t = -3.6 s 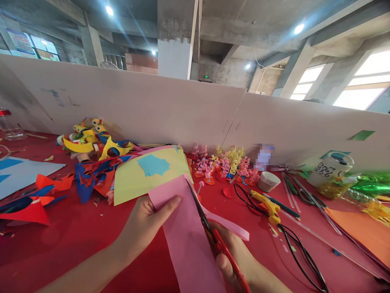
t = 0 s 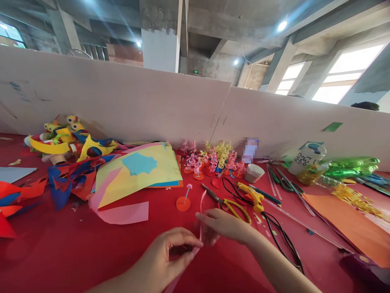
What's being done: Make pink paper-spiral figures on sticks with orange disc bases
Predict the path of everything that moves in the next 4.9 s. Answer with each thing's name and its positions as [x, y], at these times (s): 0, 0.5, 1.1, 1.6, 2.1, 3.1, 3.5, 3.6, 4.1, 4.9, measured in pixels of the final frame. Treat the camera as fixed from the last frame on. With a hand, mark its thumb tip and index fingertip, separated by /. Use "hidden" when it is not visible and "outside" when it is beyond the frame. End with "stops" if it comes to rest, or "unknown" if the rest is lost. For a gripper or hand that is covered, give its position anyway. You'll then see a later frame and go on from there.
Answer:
narrow pink paper strip: [199, 243] [223, 213] [213, 254] [190, 259] stops
yellow hot glue gun: [252, 195] [252, 195] [252, 195] [252, 195] [253, 182] [205, 191] stops
left hand: [196, 252]/[204, 250] outside [166, 194]/[166, 194] [187, 193]/[187, 194] [184, 192]/[186, 191] [181, 191]/[183, 193] stops
right hand: [194, 211]/[203, 233] [242, 170]/[238, 171] [202, 244]/[199, 257] [223, 197]/[224, 203] [246, 188]/[252, 193] [202, 199]/[202, 200] stops

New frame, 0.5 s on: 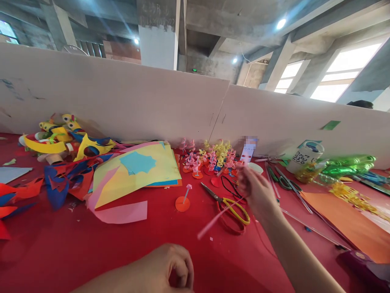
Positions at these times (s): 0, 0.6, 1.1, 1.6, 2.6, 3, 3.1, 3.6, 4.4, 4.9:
narrow pink paper strip: [222, 212] [213, 253] [189, 258] stops
yellow hot glue gun: [252, 191] [252, 191] [252, 191] [253, 181] [204, 190] [203, 190] [203, 190] [204, 190] [204, 191] [239, 174]
left hand: outside [165, 193]/[165, 194] [186, 193]/[186, 194] [183, 191]/[185, 190] stops
right hand: [242, 169]/[237, 170] [202, 243]/[198, 256] [222, 196]/[223, 202] [245, 186]/[251, 191] [201, 198]/[201, 199] [202, 198]/[201, 197] [202, 198]/[202, 196] [202, 198]/[202, 197] [202, 198]/[202, 199] [236, 181]/[235, 187]

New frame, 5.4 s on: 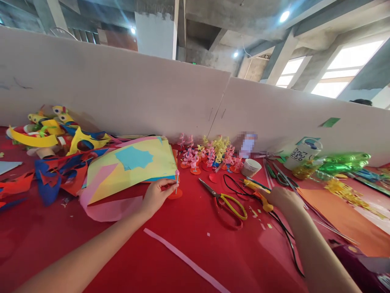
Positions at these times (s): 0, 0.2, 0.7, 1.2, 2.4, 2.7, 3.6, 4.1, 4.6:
narrow pink paper strip: [185, 258] [185, 258] [148, 243] [189, 269] [211, 233] stops
right hand: [255, 186]/[264, 192] [207, 200]/[207, 203] [157, 239]/[158, 244] [166, 260]/[157, 253] [187, 177]/[183, 175] [186, 177]/[182, 176] [183, 178]/[180, 177] [181, 178]/[180, 176] [179, 180]/[182, 178]

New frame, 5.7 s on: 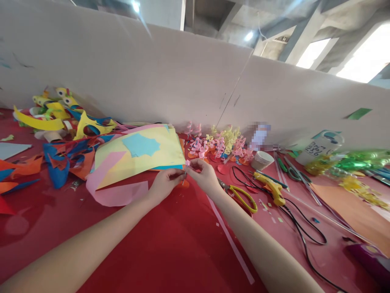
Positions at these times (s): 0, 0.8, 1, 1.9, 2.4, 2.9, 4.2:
narrow pink paper strip: [224, 228] [218, 217] [217, 219] [198, 176] [193, 174] [196, 184] [193, 200]
stick with orange disc base: [184, 177] [182, 176] [182, 178] [187, 185] [186, 181] [187, 185] [183, 187]
left hand: [187, 176]/[188, 177] [184, 173]/[185, 174] [185, 175]/[186, 175] [191, 183]/[195, 184] [189, 179]/[191, 181] [190, 181]/[191, 180] [187, 184]/[190, 187]
right hand: [186, 168]/[188, 167] [209, 184]/[203, 179] [211, 201]/[201, 201] [197, 165]/[193, 162] [202, 175]/[196, 176] [201, 182]/[198, 184] [187, 180]/[181, 184]

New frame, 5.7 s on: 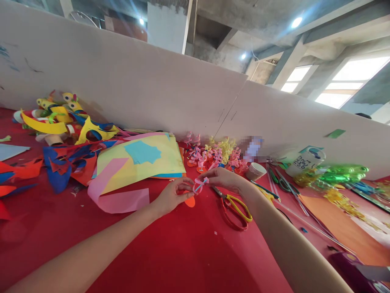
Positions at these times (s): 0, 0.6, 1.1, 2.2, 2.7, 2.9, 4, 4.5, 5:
narrow pink paper strip: [199, 185] [198, 184] [197, 182] [197, 181] [196, 185] [196, 186] [195, 184] [195, 184] [193, 178]
yellow hot glue gun: [265, 194] [265, 194] [265, 194] [265, 194] [265, 194] [265, 194] [265, 194] [264, 196] [248, 191]
stick with orange disc base: [193, 195] [192, 194] [191, 194] [191, 192] [192, 195] [193, 196] [192, 195] [189, 188] [187, 184]
left hand: [195, 194]/[193, 185] [194, 193]/[196, 184] [194, 191]/[199, 186] [193, 191]/[196, 184] [194, 193]/[197, 185] [194, 194]/[197, 188] [194, 192]/[197, 188] [192, 186]/[192, 181] [188, 182]/[188, 177]
right hand: [202, 182]/[199, 182] [203, 186]/[201, 186] [203, 186]/[202, 190] [202, 188]/[201, 189] [200, 190]/[198, 191] [201, 190]/[199, 192] [199, 189]/[197, 190] [260, 188]/[268, 194] unknown

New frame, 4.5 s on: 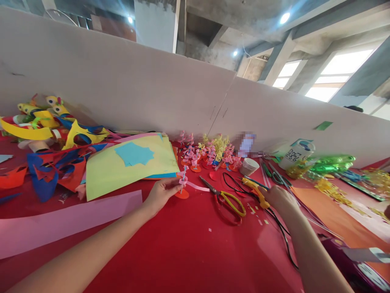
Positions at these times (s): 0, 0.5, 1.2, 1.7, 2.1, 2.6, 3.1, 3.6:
narrow pink paper strip: [188, 183] [186, 177] [178, 170] [177, 169] [177, 169] [176, 169] [177, 169] [180, 175]
yellow hot glue gun: [257, 191] [240, 187] [206, 180] [200, 178] [199, 178] [197, 177] [199, 176] [214, 175]
stick with orange disc base: [182, 188] [181, 184] [177, 178] stops
left hand: [184, 186]/[185, 181] [181, 182]/[181, 177] [178, 177]/[178, 173] stops

